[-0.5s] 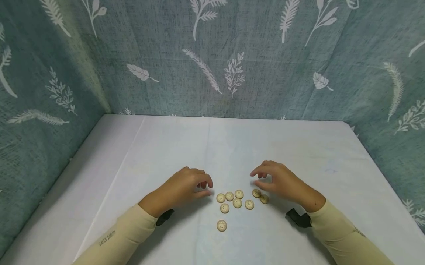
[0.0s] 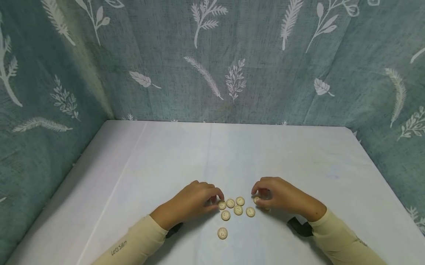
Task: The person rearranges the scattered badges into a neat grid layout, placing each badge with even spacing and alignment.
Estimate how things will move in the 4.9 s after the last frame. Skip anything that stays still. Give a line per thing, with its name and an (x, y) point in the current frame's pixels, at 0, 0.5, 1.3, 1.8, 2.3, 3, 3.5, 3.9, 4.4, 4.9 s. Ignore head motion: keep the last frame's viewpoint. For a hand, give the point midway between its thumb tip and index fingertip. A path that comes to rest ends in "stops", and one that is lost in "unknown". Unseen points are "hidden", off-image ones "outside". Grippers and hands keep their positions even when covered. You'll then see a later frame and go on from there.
round cream button badge: (257, 199) (257, 200) (257, 199) (257, 198) (257, 198) (258, 199) (252, 193) (244, 186) (235, 181) (234, 181)
right hand: (249, 199) (249, 200) (251, 201) (251, 200) (251, 200) (252, 200) (246, 194) (238, 187) (228, 181) (227, 182)

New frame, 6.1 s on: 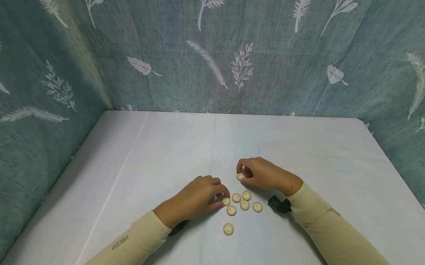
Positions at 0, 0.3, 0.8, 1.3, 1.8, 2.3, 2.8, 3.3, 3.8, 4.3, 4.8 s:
right hand: (234, 178) (235, 177) (235, 179) (239, 181) (242, 190) (241, 193) (239, 194) stops

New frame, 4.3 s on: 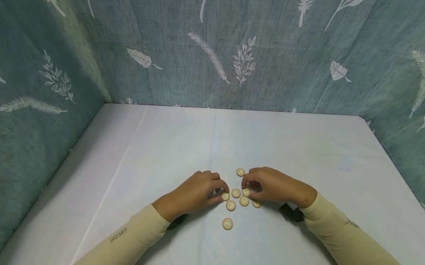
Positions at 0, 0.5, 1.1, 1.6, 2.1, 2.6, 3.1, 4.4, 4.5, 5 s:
round cream button badge: (246, 192) (246, 191) (246, 190) (247, 186) (246, 185) (246, 182) (248, 179) (250, 174) stops
right hand: (241, 194) (240, 192) (241, 191) (241, 188) (240, 186) (240, 183) (242, 180) (244, 175) stops

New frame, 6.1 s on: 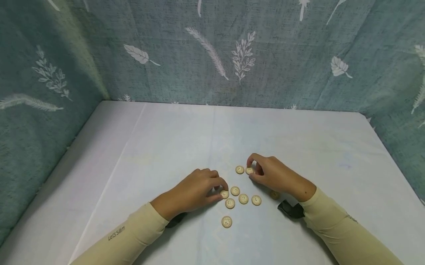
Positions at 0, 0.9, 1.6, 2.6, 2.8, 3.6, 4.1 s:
right hand: (243, 171) (240, 182) (236, 194) (237, 200) stops

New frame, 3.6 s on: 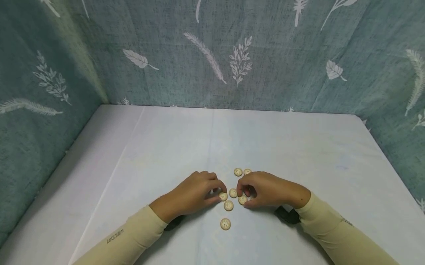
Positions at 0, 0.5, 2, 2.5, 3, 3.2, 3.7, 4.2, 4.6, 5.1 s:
round cream button badge: (242, 199) (243, 199) (246, 194) (247, 192) (248, 189) (249, 188) (250, 186) (251, 185) (252, 183) (254, 179)
right hand: (238, 200) (238, 200) (240, 196) (241, 194) (243, 191) (243, 190) (244, 188) (245, 186) (246, 184) (248, 180)

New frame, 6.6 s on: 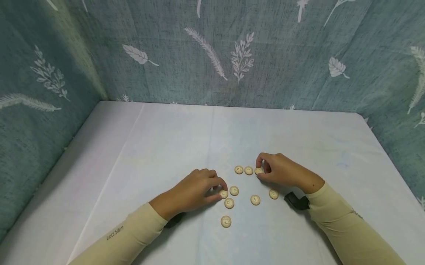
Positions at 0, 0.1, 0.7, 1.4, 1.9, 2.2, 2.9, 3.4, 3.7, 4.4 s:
right hand: (252, 172) (252, 172) (253, 172) (249, 174) (245, 180) (241, 185) (233, 190) (230, 192) stops

